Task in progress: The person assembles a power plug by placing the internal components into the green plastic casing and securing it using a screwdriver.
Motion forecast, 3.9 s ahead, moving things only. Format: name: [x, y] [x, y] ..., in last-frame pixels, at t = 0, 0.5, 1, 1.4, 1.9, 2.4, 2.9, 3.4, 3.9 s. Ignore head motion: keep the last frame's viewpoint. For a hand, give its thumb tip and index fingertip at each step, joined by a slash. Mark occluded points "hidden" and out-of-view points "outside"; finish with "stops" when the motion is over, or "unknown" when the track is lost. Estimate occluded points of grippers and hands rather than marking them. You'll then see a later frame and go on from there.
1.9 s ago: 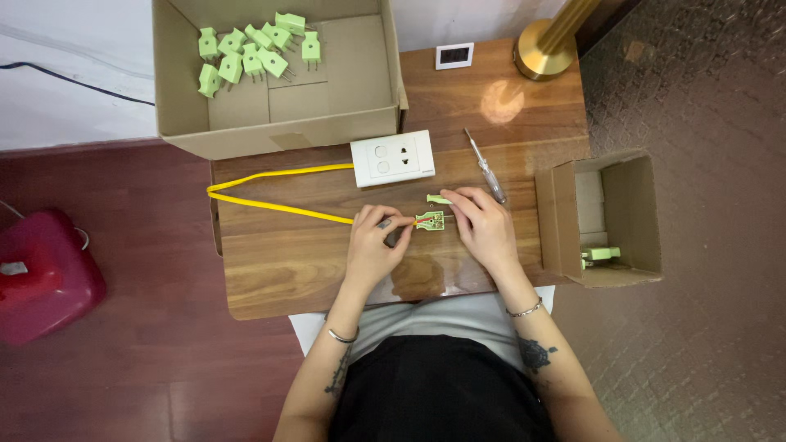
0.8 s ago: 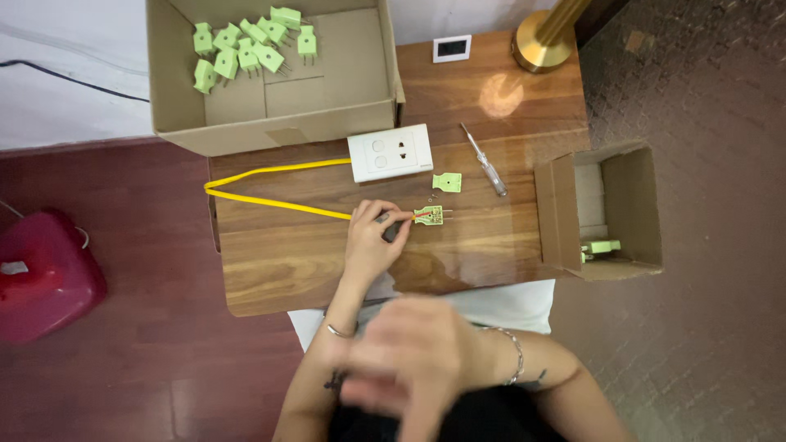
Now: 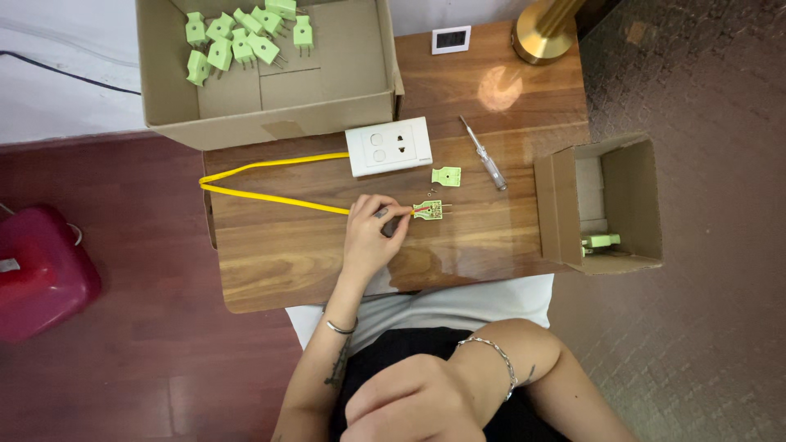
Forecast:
right hand: outside outside/[357, 432] [372, 325]/[357, 313] [454, 204]/[452, 202] [450, 204]/[448, 203] [449, 205]/[447, 204] [458, 196]/[459, 195] [448, 218]/[448, 212] [450, 215]/[450, 214]

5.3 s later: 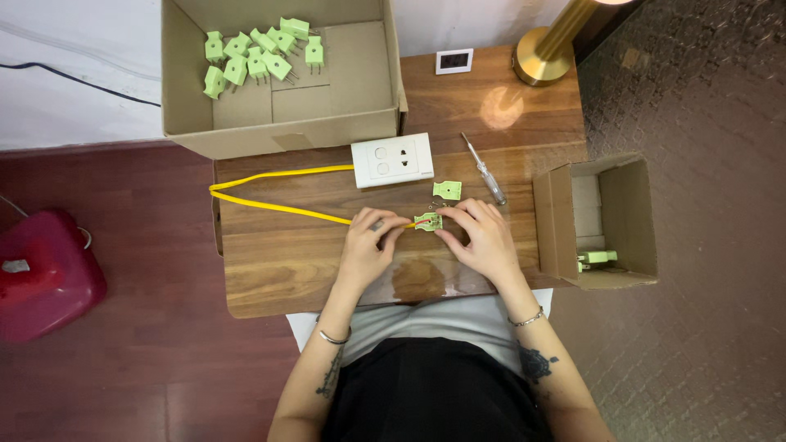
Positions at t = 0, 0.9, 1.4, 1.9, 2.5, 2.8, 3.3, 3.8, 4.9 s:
left hand: [400, 227]/[409, 225] [391, 203]/[402, 200] [385, 206]/[394, 201] [428, 234]/[426, 214] stops
right hand: [439, 230]/[438, 214] [438, 231]/[439, 215] [439, 232]/[439, 215] [439, 230]/[437, 212] [456, 219]/[455, 216] [456, 220]/[455, 218] [446, 229]/[445, 225] [446, 228]/[446, 226] [456, 212]/[457, 212]

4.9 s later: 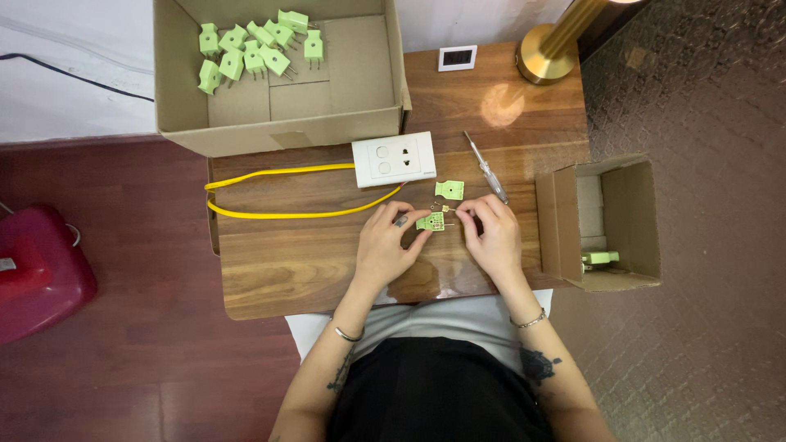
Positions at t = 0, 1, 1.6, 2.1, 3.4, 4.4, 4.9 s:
green plug casing cover: [450, 189] [450, 189] [450, 190] [453, 194] [456, 197] [432, 222] [432, 223]
right hand: [459, 212]/[460, 212] [459, 220]/[445, 219] [472, 208]/[454, 193] [460, 206]/[460, 195] [456, 209]/[464, 189] [437, 233]/[437, 214] [437, 234]/[436, 214]

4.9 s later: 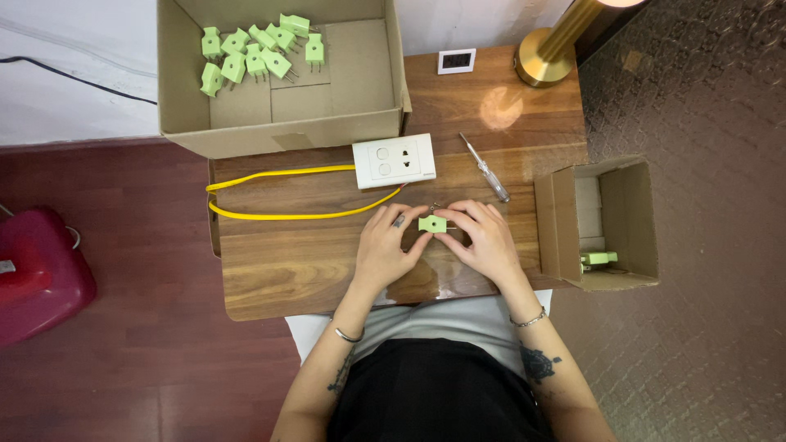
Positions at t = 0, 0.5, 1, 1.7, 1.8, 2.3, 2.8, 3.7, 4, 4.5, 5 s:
left hand: [429, 235]/[427, 212] [427, 233]/[425, 224] [427, 234]/[427, 228] [410, 225]/[422, 222] [411, 225]/[421, 223] [407, 224]/[409, 220] [407, 221]/[407, 219] [429, 231]/[429, 227] [429, 229]/[430, 226] [430, 237]/[432, 232] [421, 236]/[429, 226]

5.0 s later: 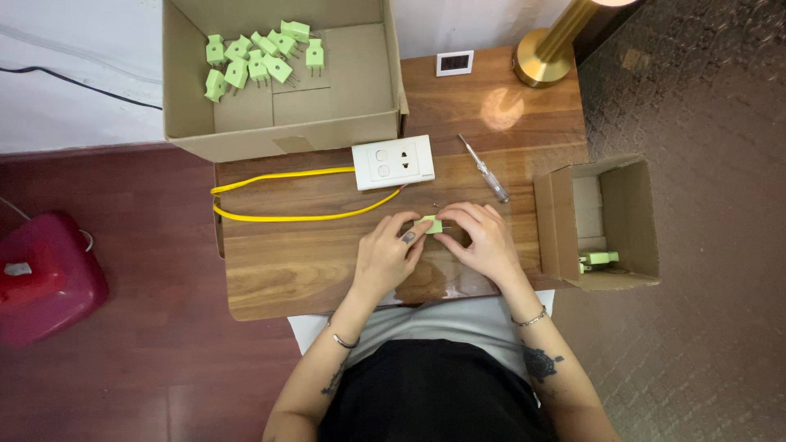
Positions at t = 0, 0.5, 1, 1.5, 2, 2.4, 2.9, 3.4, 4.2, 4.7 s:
green plug casing cover: [432, 226] [434, 229] [427, 209] [419, 201] [420, 202] [425, 207] [427, 212] [426, 214] [425, 207] [424, 204]
green plug casing base: [432, 225] [434, 228] [427, 211] [419, 203] [420, 203] [425, 209] [424, 210] [425, 213] [424, 207] [424, 205]
small metal screw: [436, 204] [436, 204] [436, 204] [435, 204] [435, 204] [439, 212] [431, 218] [429, 219] [425, 209] [424, 208]
left hand: [420, 236]/[427, 227] [419, 236]/[428, 227] [423, 225]/[423, 209] [417, 214]/[414, 202] [416, 215]/[415, 202] [421, 220]/[419, 208] [426, 226]/[426, 214] [427, 226]/[427, 213] [422, 219]/[422, 208] [422, 217]/[421, 207]
right hand: [437, 235]/[438, 219] [439, 234]/[440, 220] [457, 216]/[454, 196] [436, 206]/[437, 202] [436, 206]/[435, 205] [441, 210]/[439, 212] [433, 216]/[432, 218] [434, 214]/[433, 217] [469, 194]/[468, 187] [490, 189]/[502, 188]

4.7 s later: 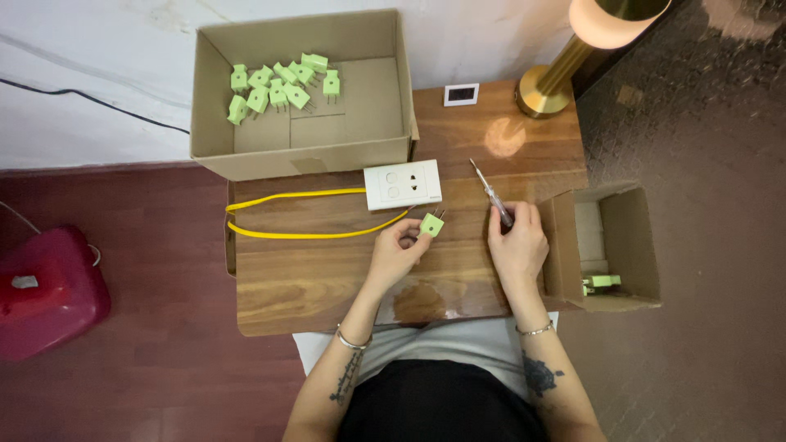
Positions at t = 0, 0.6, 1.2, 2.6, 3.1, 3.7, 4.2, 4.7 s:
clear-handled screwdriver: [491, 194] [482, 251] [463, 247] [462, 246] [458, 245] [452, 244] stops
right hand: [495, 211]/[506, 211] [489, 261]/[490, 253] [475, 262]/[470, 254] [473, 256]/[474, 242] [468, 255]/[464, 240] [461, 255]/[462, 235] stops

